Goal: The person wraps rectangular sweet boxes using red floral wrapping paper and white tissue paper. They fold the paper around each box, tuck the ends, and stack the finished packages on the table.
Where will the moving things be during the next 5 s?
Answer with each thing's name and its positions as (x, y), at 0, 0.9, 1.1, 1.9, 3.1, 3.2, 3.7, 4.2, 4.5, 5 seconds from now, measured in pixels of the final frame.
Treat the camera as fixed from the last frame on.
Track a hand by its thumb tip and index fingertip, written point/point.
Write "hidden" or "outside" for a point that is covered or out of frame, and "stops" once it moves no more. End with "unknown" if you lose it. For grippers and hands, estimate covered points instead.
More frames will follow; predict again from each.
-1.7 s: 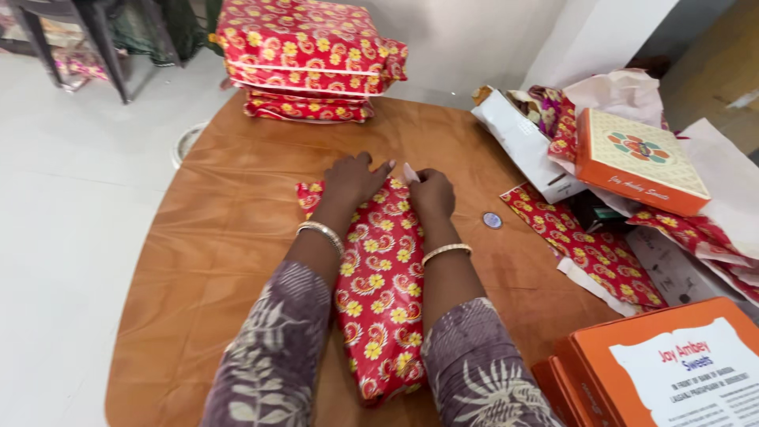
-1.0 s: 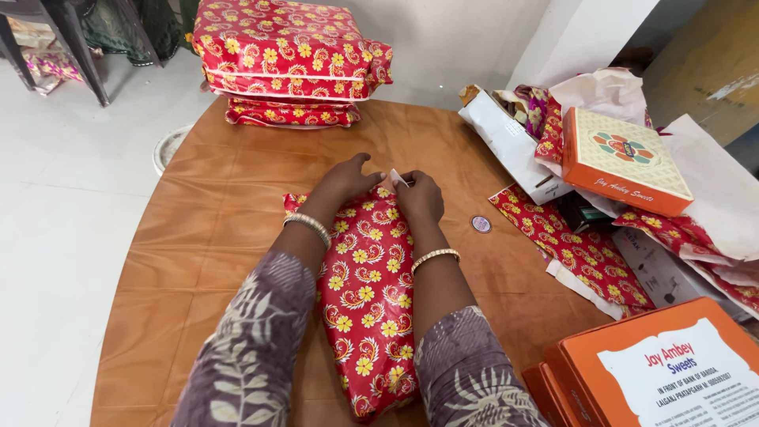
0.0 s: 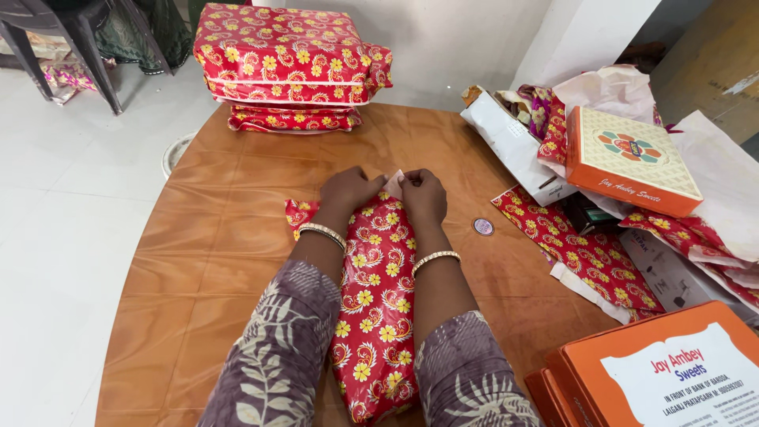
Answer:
left hand: (389, 175)/(365, 180) (383, 183)/(375, 168) (382, 184)/(378, 164) (324, 176)/(300, 156) (331, 205)/(318, 209) (330, 208)/(318, 206) (331, 212)/(331, 209) (351, 216)/(339, 212) (377, 219)/(362, 193) (378, 219)/(377, 186)
right hand: (401, 176)/(408, 179) (392, 180)/(395, 179) (387, 192)/(394, 185) (383, 195)/(394, 188) (381, 195)/(392, 190) (381, 195)/(392, 188) (387, 194)/(388, 192) (388, 193)/(394, 198) (386, 201)/(396, 199) (386, 206)/(403, 198)

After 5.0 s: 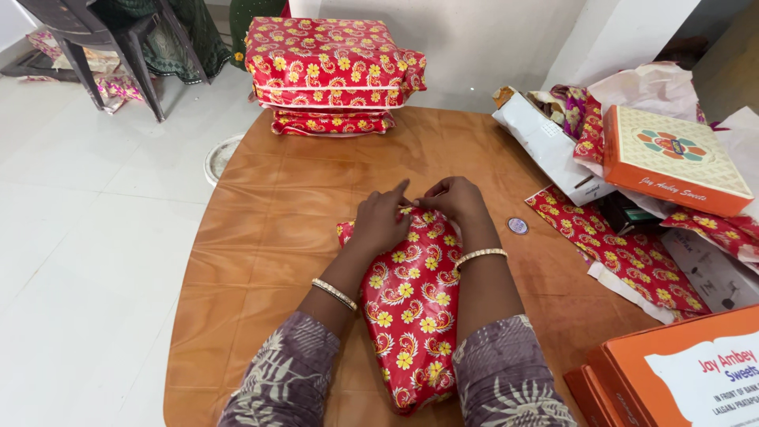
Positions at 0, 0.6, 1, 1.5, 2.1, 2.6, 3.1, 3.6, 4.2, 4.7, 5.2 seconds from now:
box wrapped in red floral paper: (409, 299) (406, 303) (401, 299) (422, 310) (427, 312) (423, 308) (423, 310) (368, 312) (341, 68) (311, 25) (307, 26)
left hand: (409, 219)/(409, 187) (442, 248)/(412, 203) (434, 237)/(414, 214) (447, 245)/(421, 207) (447, 246)/(420, 213) (445, 244)/(421, 210) (434, 244)/(411, 209) (297, 220)/(290, 200) (212, 60)/(230, 61) (256, 35)/(231, 40) (275, 62)/(237, 51)
right hand: (417, 206)/(432, 199) (417, 206)/(441, 196) (423, 198)/(433, 176) (458, 207)/(450, 176) (511, 422)/(518, 389) (488, 368)/(502, 349) (485, 356)/(509, 328) (451, 344)/(463, 292) (456, 111)/(428, 92) (389, 51)/(379, 41) (385, 58)/(374, 41)

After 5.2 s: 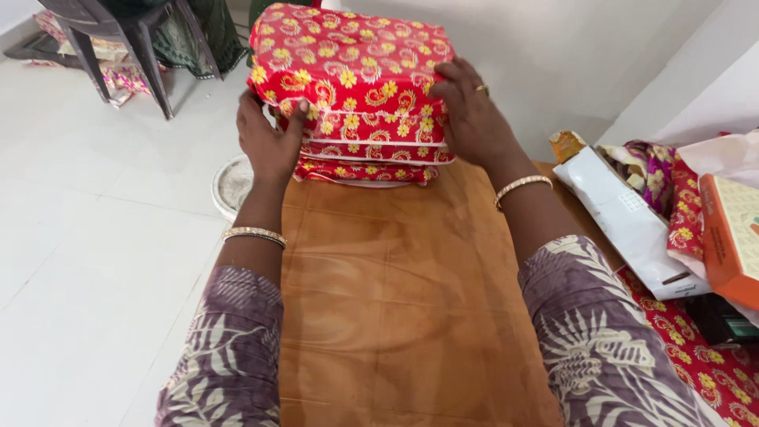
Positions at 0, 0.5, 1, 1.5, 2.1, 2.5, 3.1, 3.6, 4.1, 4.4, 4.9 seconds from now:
cream and orange sweet box: (738, 237) (738, 237) (738, 237) (738, 237) outside outside (505, 302) (510, 297) (484, 258) (285, 272) (201, 341)
left hand: (306, 106)/(259, 88) (348, 211)/(289, 162) outside/(519, 403) outside outside outside/(628, 421) (544, 408)/(530, 362) (542, 398)/(514, 352) (509, 381)/(477, 332) outside/(317, 382) outside
right hand: (447, 113)/(437, 93) (522, 158)/(486, 133) outside/(552, 414) outside outside outside outside/(754, 410) outside outside outside outside

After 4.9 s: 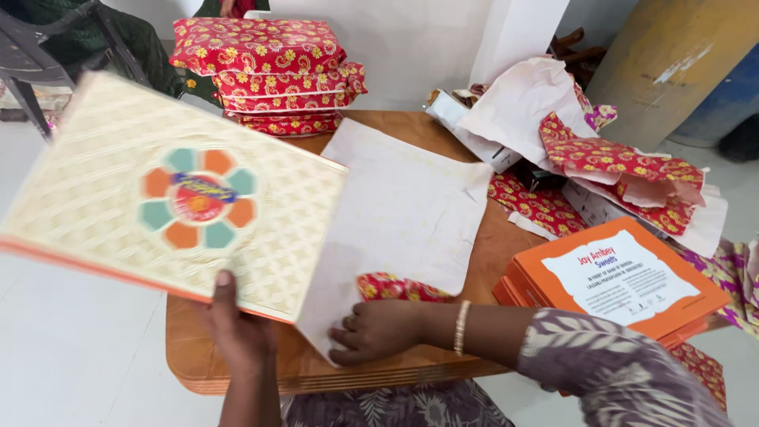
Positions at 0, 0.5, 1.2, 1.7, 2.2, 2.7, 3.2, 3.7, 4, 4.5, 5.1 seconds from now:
cream and orange sweet box: (190, 198) (335, 248) (329, 264) (335, 236) (358, 233) (348, 239) (355, 232) (350, 242) stops
red floral wrapping sheet with white back: (397, 225) (397, 267) (335, 234) (339, 233) (340, 231) (333, 226) stops
left hand: (227, 276)/(193, 248) (321, 287)/(314, 273) (308, 293)/(303, 281) (327, 266)/(319, 258) (363, 388)/(344, 323) (370, 381)/(350, 321) (370, 381)/(351, 322) (358, 368)/(344, 325) (311, 368)/(302, 339) (265, 354)/(272, 342) (269, 308)/(273, 295)
right hand: (354, 350)/(332, 347) (436, 297)/(437, 277) (389, 245)/(382, 201) (388, 233)/(393, 215) (403, 211)/(395, 187) (336, 295)/(297, 228) (353, 283)/(304, 263) (367, 305)/(351, 287) (429, 328)/(419, 285) (458, 285)/(452, 279) (433, 253)/(439, 252)

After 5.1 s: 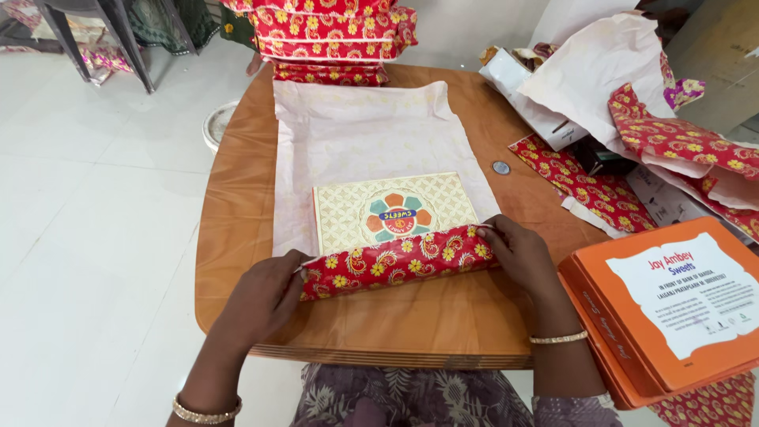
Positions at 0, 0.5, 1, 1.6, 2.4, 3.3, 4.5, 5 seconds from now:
red floral wrapping sheet with white back: (377, 190) (379, 178) (378, 178) (376, 178) (370, 175) (376, 201) (401, 223) (408, 232)
left hand: (304, 276)/(308, 262) (327, 255)/(321, 243) (327, 239)/(311, 231) (428, 263)/(431, 227) (431, 265)/(431, 234) (426, 271)/(432, 240) (400, 271)/(406, 253) (401, 297)/(408, 274)
right hand: (481, 232)/(488, 231) (487, 218)/(489, 220) (486, 211)/(496, 212) (486, 210)/(491, 209) (431, 121)/(464, 98) (508, 209)/(491, 204) (319, 244)/(305, 204) (335, 263)/(312, 254)

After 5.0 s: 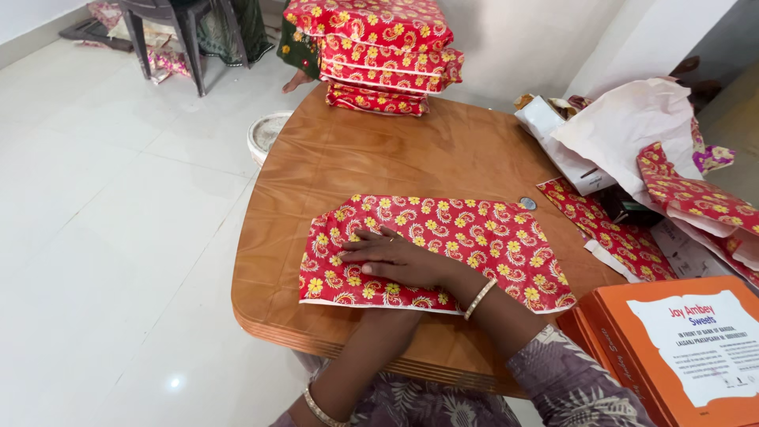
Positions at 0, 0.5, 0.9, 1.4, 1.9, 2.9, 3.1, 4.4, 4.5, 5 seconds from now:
red floral wrapping sheet with white back: (433, 253) (428, 255) (435, 259) (434, 260) (436, 258) (432, 268) (430, 268) (413, 269) stops
left hand: (417, 315)/(427, 294) (412, 328)/(430, 306) (276, 241)/(289, 203) (325, 231)/(326, 216) (331, 207)/(330, 174) (420, 312)/(403, 241) (420, 314)/(402, 241) (371, 248)/(339, 210) (370, 247)/(335, 211) (368, 250)/(311, 221)
right hand: (364, 271)/(342, 260) (423, 292)/(424, 248) (426, 309)/(423, 256) (426, 313)/(421, 258) (428, 313)/(422, 259) (467, 293)/(482, 237) (431, 260)/(442, 213) (479, 213)/(475, 195) (481, 214)/(482, 198) (483, 230)/(509, 202)

